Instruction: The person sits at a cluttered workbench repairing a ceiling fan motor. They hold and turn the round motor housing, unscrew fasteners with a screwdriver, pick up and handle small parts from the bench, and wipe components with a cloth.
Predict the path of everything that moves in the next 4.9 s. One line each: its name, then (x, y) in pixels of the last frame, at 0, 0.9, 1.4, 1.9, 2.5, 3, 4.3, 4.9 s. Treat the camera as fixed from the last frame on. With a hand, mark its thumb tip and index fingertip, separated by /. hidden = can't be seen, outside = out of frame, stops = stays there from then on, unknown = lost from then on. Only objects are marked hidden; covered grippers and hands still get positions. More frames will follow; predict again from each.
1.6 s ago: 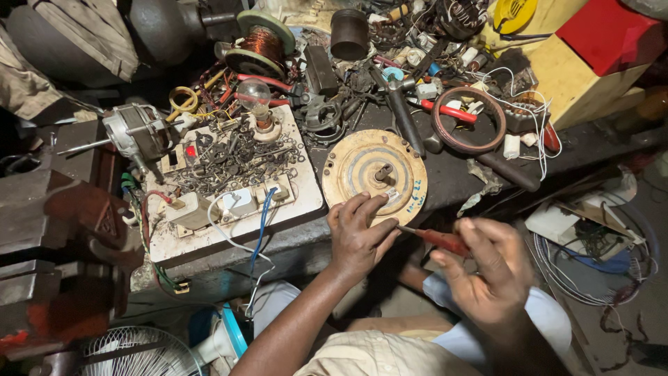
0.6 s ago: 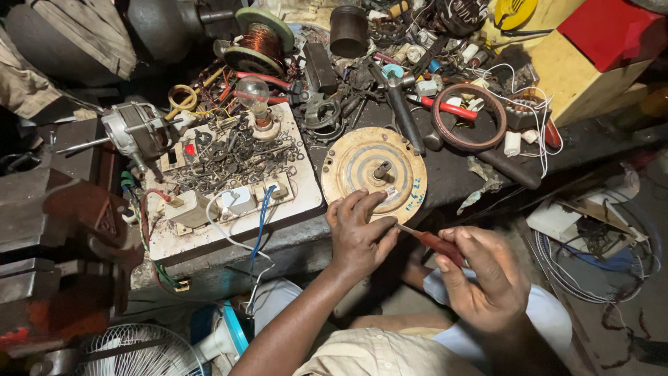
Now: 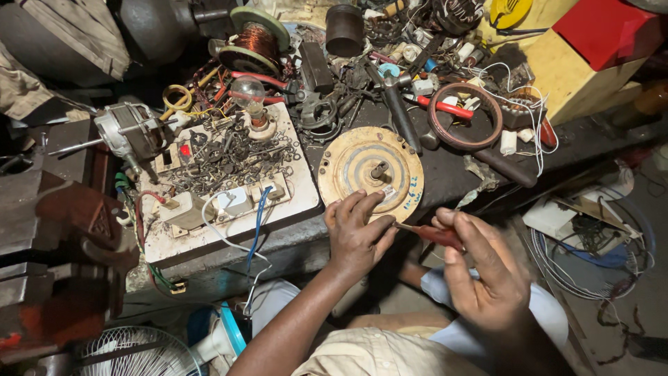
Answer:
red-handled screwdriver: (437, 236) (439, 234) (439, 237) (446, 237) (450, 239) (502, 200) (426, 180) (426, 180)
left hand: (393, 233)/(391, 221) (392, 232)/(390, 220) (392, 231)/(393, 217) (393, 232)/(393, 218) (394, 232)/(392, 219) (395, 231)/(390, 222) (366, 248)/(370, 245) (373, 267)/(373, 260)
right hand: (448, 247)/(457, 217) (450, 246)/(464, 219) (452, 250)/(463, 224) (460, 250)/(471, 221) (465, 254)/(479, 218) (526, 214)/(548, 210) (381, 260)/(386, 251) (378, 269)/(380, 257)

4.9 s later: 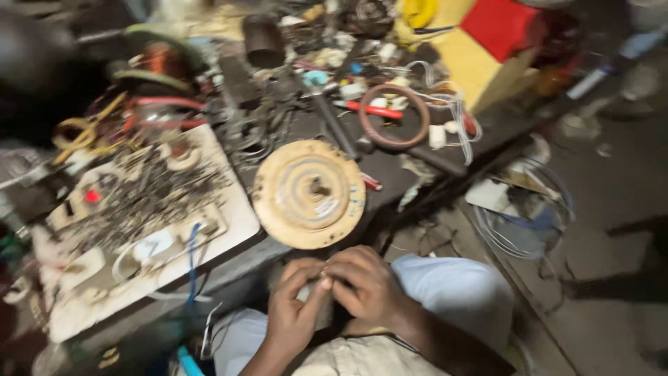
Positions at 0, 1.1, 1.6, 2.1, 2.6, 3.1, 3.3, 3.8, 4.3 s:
left hand: (326, 281)/(325, 274) (270, 252)/(262, 246) (217, 193)/(212, 191) (254, 207)/(250, 182) (294, 258)/(273, 230) (299, 253)/(281, 235) (298, 253)/(276, 219) (302, 255)/(276, 212) (307, 254)/(281, 212)
right hand: (332, 282)/(331, 270) (346, 282)/(347, 266) (359, 285)/(359, 266) (360, 286)/(359, 266) (358, 286)/(357, 267) (362, 282)/(361, 262) (358, 270)/(361, 244) (339, 206)/(347, 160) (340, 201)/(348, 156)

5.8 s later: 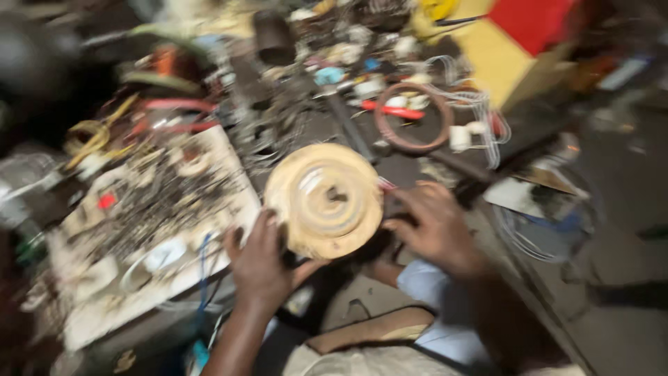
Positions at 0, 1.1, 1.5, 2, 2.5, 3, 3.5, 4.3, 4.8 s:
round cream fan motor housing: (324, 201) (323, 203) (324, 202) (326, 199) (322, 195) (322, 198) (326, 202) (336, 206) (340, 208)
dark metal cylinder cup: (273, 39) (273, 39) (273, 39) (273, 39) (273, 39) (273, 39) (273, 39) (291, 10) (376, 47)
left hand: (324, 261)/(272, 218) (326, 265)/(274, 218) (326, 262)/(274, 217) (326, 262)/(280, 215) (322, 260)/(279, 213) (321, 258)/(279, 214) (327, 261)/(286, 219) (333, 269)/(304, 227) (335, 276)/(308, 230)
right hand: (386, 227)/(396, 190) (365, 228)/(373, 175) (372, 222)/(376, 177) (378, 237)/(381, 205) (365, 229)/(364, 207) (369, 234)/(370, 207) (310, 109)/(324, 56) (299, 36)/outside (311, 103)/(300, 45)

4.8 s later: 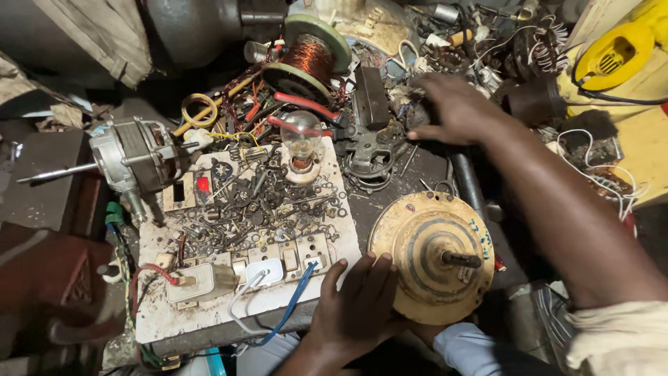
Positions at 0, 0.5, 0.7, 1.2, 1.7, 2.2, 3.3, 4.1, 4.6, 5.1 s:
small dirty cloth rag: hidden hidden hidden hidden hidden hidden hidden (487, 92) (457, 297) (427, 363)
left hand: (404, 328)/(391, 270) (412, 321)/(389, 272) (410, 322)/(389, 268) (409, 322)/(388, 271) (409, 323)/(388, 267) (408, 318)/(388, 269) (391, 298)/(391, 281) (394, 305)/(380, 263) outside/(472, 333) (442, 365)/(441, 337)
right hand: (416, 131)/(426, 71) (417, 99)/(419, 86) (441, 65)/(445, 55) (418, 92)/(411, 79) (523, 19)/outside (477, 46)/(483, 21) (384, 62)/(360, 46) (496, 104)/(505, 77) (476, 314)/(446, 294) (499, 362)/(406, 339)

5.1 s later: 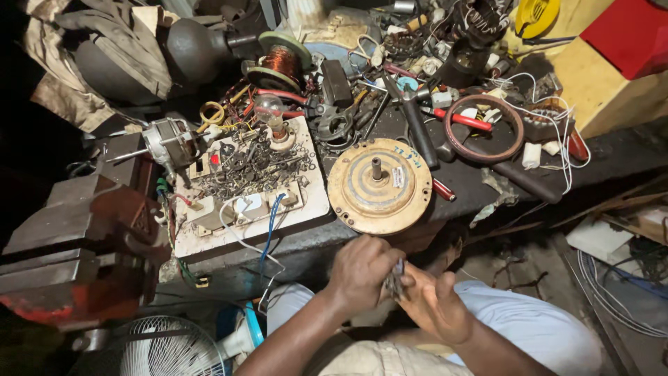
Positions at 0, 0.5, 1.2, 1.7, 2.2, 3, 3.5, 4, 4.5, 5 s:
small dirty cloth rag: (394, 280) (348, 232) (393, 279) (393, 274) (383, 298) (396, 273) (394, 260) (436, 248) (413, 257) (409, 264)
left hand: (405, 279)/(399, 255) (325, 221)/(353, 217) (405, 283)/(401, 259) (407, 281)/(386, 238) (371, 261)/(383, 272) (396, 268)/(412, 289) (411, 268)/(422, 271) (420, 285)/(419, 248) (414, 269)/(408, 231) (406, 280)/(396, 253)
right hand: (455, 273)/(382, 268) (475, 263)/(400, 243) (404, 307)/(398, 271) (387, 358)/(382, 293) outside/(378, 315) (392, 281)/(392, 254) (407, 262)/(408, 255) (462, 240)/(446, 238) (430, 269)/(407, 257) (432, 263)/(402, 239)

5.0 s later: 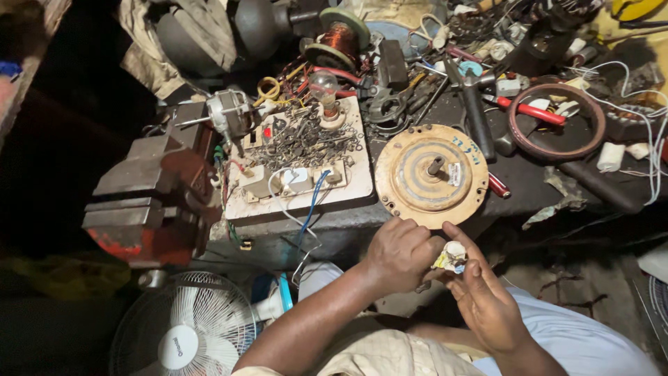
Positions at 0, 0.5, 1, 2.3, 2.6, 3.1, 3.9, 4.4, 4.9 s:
small dirty cloth rag: (451, 257) (437, 241) (311, 54) hidden hidden hidden (291, 91) stops
left hand: (446, 272)/(439, 243) (444, 251)/(449, 237) (309, 74)/(314, 66) (294, 104)/(285, 95) (289, 98)/(284, 101) (305, 95)/(287, 64) (375, 187)/(376, 158) (382, 218)/(380, 201) (394, 207)/(392, 198)
right hand: (477, 260)/(447, 231) (442, 323)/(466, 269) (520, 177)/(571, 151) (531, 188)/(546, 174) (532, 187)/(544, 174) (533, 186)/(547, 167) (522, 166)/(540, 156) (520, 165)/(532, 157) (512, 164)/(529, 154)

